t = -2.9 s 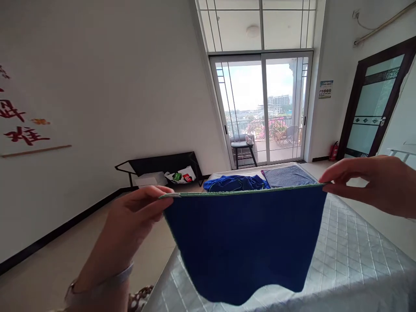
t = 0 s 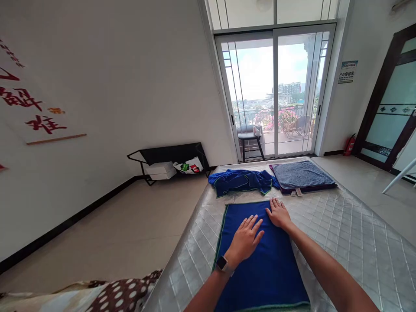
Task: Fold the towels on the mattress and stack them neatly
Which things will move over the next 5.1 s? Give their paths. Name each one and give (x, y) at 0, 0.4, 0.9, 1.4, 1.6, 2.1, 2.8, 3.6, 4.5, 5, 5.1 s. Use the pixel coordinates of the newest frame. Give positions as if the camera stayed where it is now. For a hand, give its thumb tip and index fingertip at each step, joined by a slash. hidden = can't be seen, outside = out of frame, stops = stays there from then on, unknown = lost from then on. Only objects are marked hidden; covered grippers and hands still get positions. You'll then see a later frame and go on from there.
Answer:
left hand: (262, 233)/(263, 220) (250, 213)/(244, 205) (233, 212)/(226, 206) (263, 211)/(258, 204) (239, 209)/(232, 203) (238, 209)/(231, 203) (232, 231)/(224, 222) (277, 250)/(271, 233) (286, 274)/(283, 250) (305, 298)/(308, 274) (313, 307)/(314, 273)
right hand: (266, 208)/(270, 198) (267, 208)/(270, 198) (266, 210)/(270, 200) (267, 210)/(269, 200) (266, 209)/(269, 200) (266, 217)/(270, 206) (267, 216)/(269, 204) (277, 250)/(277, 232) (280, 278)/(276, 254) (270, 216)/(270, 207) (268, 211)/(270, 203)

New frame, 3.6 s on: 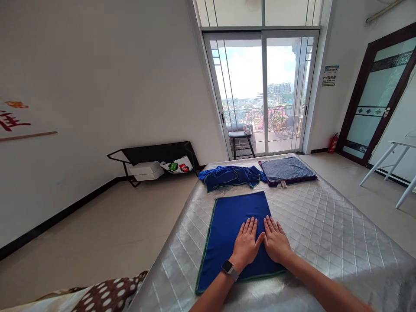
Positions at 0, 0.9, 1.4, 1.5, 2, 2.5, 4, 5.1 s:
left hand: (262, 234)/(258, 220) (269, 251)/(267, 232) (283, 266)/(287, 248) (290, 273)/(292, 247) (273, 237)/(280, 237) (225, 204)/(219, 198) (247, 218)/(241, 207) (221, 242)/(214, 228)
right hand: (263, 233)/(263, 218) (264, 255)/(261, 237) (257, 205)/(258, 198) (255, 201)/(258, 194) (254, 199)/(258, 191) (254, 199)/(258, 191) (258, 224)/(263, 211) (254, 200)/(258, 191)

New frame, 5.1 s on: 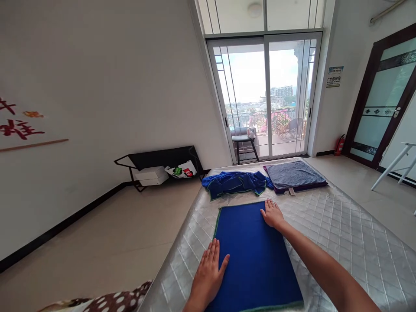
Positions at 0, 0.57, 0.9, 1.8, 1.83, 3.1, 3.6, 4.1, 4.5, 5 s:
left hand: (226, 256)/(218, 240) (266, 213)/(261, 206) (235, 211)/(226, 207) (245, 212)/(242, 207) (243, 213)/(240, 207) (236, 223)/(226, 214) (244, 221)/(236, 211) (248, 239)/(241, 226) (230, 247)/(221, 234) (226, 250)/(219, 235)
right hand: (260, 208)/(264, 199) (261, 209)/(264, 199) (260, 208)/(264, 198) (260, 208)/(264, 198) (260, 208)/(264, 198) (261, 210)/(264, 199) (262, 224)/(266, 211) (262, 224)/(266, 211) (265, 226)/(268, 213) (267, 260)/(272, 239)

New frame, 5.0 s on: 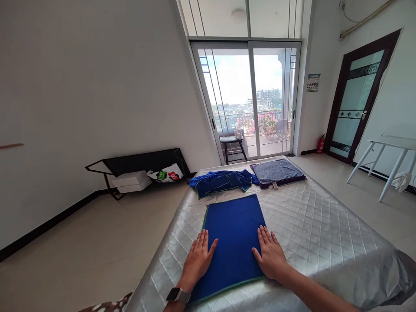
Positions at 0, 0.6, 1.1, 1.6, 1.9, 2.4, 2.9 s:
left hand: (214, 243)/(208, 231) (252, 243)/(247, 230) (215, 259)/(209, 244) (217, 263)/(207, 246) (222, 254)/(215, 240) (232, 221)/(225, 213) (216, 225)/(206, 219)
right hand: (252, 245)/(257, 228) (252, 246)/(257, 227) (251, 246)/(256, 228) (247, 224)/(252, 212) (249, 219)/(253, 207) (249, 219)/(253, 207) (247, 201)/(250, 194)

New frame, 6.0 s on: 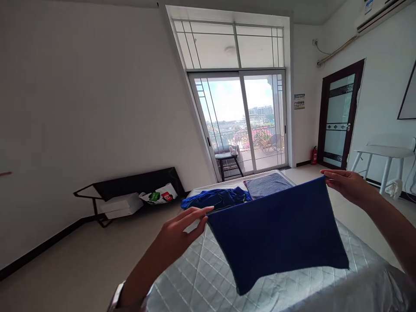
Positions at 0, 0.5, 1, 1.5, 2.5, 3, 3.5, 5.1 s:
blue towel with green trim: (278, 234) (275, 189) (267, 167) (269, 183) stops
blue towel with green trim: (216, 200) (216, 200) (216, 200) (216, 200) (212, 201) (199, 219) (233, 240) (212, 254)
left hand: (207, 219)/(215, 210) (235, 170)/(237, 172) (246, 177)/(247, 177) (250, 199)/(252, 200) (215, 250)/(220, 246) unknown
right hand: (323, 174)/(322, 171) (300, 152)/(302, 151) (291, 159)/(290, 158) (296, 183)/(294, 182) (234, 206)/(230, 207) (206, 232)/(198, 228) (266, 212)/(264, 211) (325, 175)/(333, 174)

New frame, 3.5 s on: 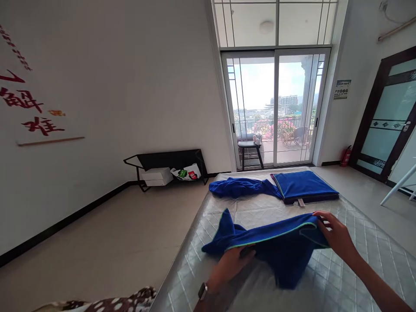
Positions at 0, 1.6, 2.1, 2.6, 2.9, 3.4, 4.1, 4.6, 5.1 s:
blue towel with green trim: (273, 243) outside (326, 304) (318, 293) (294, 286) (285, 267) (289, 268) stops
left hand: (250, 250)/(251, 244) (157, 208)/(163, 217) unknown
right hand: (316, 219)/(309, 217) outside unknown

